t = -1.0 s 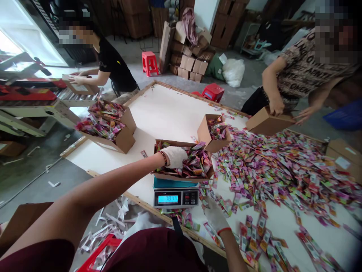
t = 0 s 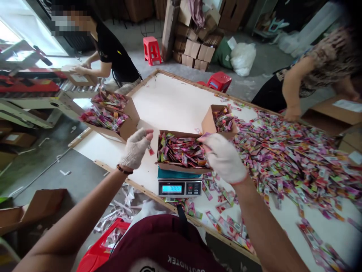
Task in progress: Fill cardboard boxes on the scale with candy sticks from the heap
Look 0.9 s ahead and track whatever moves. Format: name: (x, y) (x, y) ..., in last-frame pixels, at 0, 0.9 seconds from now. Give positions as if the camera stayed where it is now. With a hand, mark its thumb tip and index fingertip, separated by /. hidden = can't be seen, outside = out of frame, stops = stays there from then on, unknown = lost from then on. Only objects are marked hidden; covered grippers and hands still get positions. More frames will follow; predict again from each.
left hand: (154, 135)/(154, 133) (139, 165)/(138, 165)
right hand: (204, 147)/(196, 142) (226, 137)/(227, 127)

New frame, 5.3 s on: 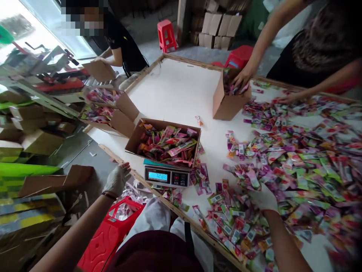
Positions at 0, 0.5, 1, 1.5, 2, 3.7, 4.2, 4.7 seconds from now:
handful of candy sticks: hidden hidden (138, 143) (242, 124) (242, 154) hidden hidden hidden
left hand: (125, 166)/(128, 164) (134, 135)/(138, 125) (105, 149)/(115, 142) (108, 163)/(117, 158) (120, 156)/(128, 151) (121, 172)/(128, 167) (117, 182)/(124, 177) (125, 179)/(131, 175)
right hand: (249, 186)/(249, 186) (265, 190)/(273, 192) (152, 149)/(146, 138) (234, 142)/(251, 144) (247, 169)/(247, 163) (140, 145)/(143, 142) unknown

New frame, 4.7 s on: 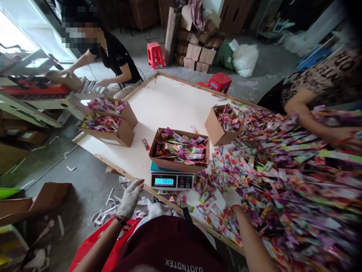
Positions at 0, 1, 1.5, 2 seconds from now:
left hand: (144, 183)/(144, 180) (129, 180)/(133, 178) (131, 191)/(134, 186) (131, 208)/(133, 201)
right hand: (221, 190)/(221, 193) (247, 158)/(249, 152) (197, 149)/(192, 143) (201, 149)/(198, 150)

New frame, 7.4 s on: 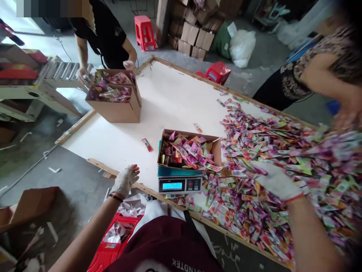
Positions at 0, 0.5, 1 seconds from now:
left hand: (132, 166)/(136, 166) (121, 180)/(125, 178) (135, 169)/(140, 169)

